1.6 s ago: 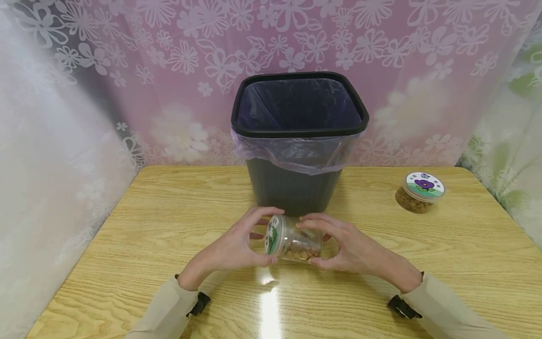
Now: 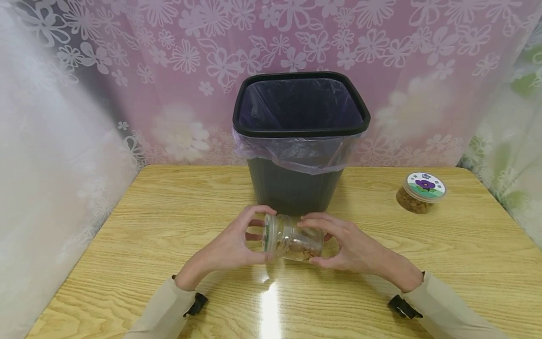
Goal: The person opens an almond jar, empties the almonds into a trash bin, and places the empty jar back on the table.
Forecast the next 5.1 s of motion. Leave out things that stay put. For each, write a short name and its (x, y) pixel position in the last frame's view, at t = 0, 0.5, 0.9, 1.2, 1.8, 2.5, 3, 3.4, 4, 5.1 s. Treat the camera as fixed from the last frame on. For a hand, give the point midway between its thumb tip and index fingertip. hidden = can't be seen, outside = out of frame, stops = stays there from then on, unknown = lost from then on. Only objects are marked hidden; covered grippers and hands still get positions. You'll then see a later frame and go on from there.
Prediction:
clear plastic jar: (299, 239) (298, 238) (298, 238) (298, 237) (299, 238) (302, 238) (303, 239) (303, 240) (303, 240) (330, 232)
round jar lid with label: (269, 236) (259, 234) (243, 229) (238, 228) (227, 229) (220, 235) stops
almonds: (302, 250) (298, 250) (298, 250) (298, 250) (298, 249) (299, 248) (299, 249) (299, 249) (300, 249) (321, 234)
left hand: (280, 233) (268, 230) (255, 226) (253, 225) (241, 224) (229, 230) (230, 224) (227, 212) (227, 204) (235, 186)
right hand: (310, 243) (311, 242) (312, 242) (312, 242) (312, 240) (313, 239) (311, 240) (310, 242) (310, 242) (341, 234)

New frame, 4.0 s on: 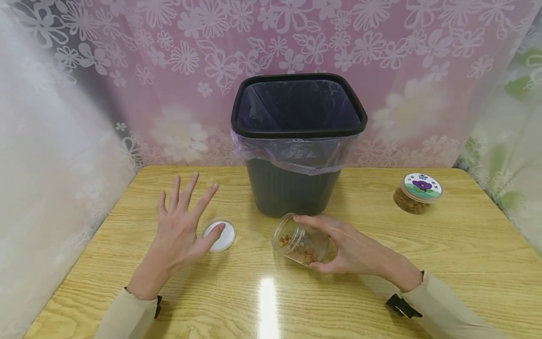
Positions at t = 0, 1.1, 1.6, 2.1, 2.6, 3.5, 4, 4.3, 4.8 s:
clear plastic jar: (302, 240) (328, 232) (347, 220) (365, 211) (389, 193) (414, 151) (420, 118) (416, 104) (395, 84)
almonds: (298, 250) (318, 234) (336, 222) (353, 212) (377, 194) (401, 156) (406, 127) (404, 111) (393, 94)
left hand: (225, 205) (233, 187) (239, 173) (253, 160) (271, 150) (293, 148) (296, 147) stops
right hand: (308, 243) (339, 235) (361, 222) (379, 215) (402, 197) (429, 155) (437, 124) (431, 109) (397, 96)

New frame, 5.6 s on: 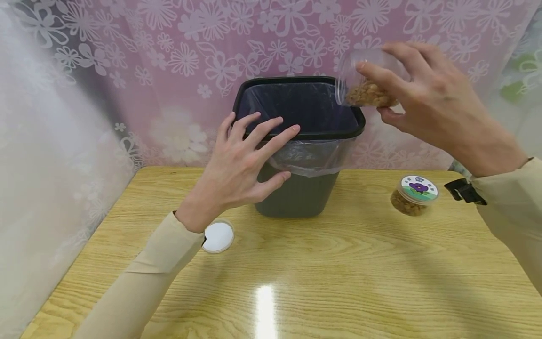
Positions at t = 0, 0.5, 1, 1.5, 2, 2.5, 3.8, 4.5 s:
clear plastic jar: (371, 79) (369, 77) (368, 76) (368, 75) (367, 76) (366, 78) (358, 79) (354, 82)
almonds: (369, 95) (360, 96) (360, 94) (361, 95) (352, 99) (352, 100) (352, 103) hidden
right hand: (376, 92) (374, 89) (372, 90) (373, 89) (372, 89) (371, 90) (367, 87) (364, 88)

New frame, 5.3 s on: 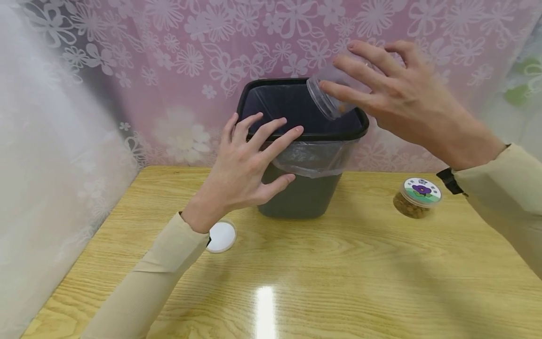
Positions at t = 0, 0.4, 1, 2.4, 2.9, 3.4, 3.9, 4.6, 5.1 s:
clear plastic jar: (339, 88) (345, 87) (358, 82) (403, 87) (413, 107) (425, 122) (423, 136) (418, 154) (411, 168)
right hand: (357, 91) (357, 90) (364, 88) (405, 100) (419, 114) (434, 127) (435, 144) (431, 164) (424, 178)

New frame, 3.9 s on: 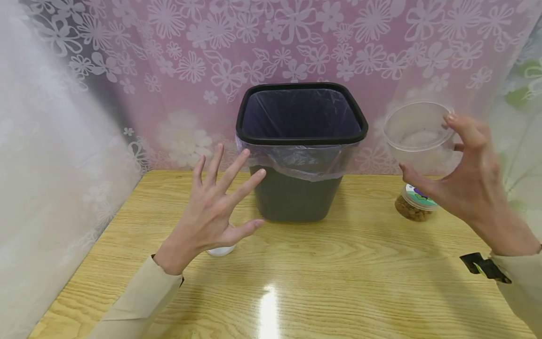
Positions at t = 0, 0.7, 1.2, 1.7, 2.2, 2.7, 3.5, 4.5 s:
clear plastic jar: (421, 139) (416, 157) (410, 170) (401, 183) (394, 194) (386, 204) (378, 215) (358, 229)
right hand: (432, 147) (429, 167) (422, 181) (415, 192) (409, 202) (401, 211) (390, 220) (370, 232)

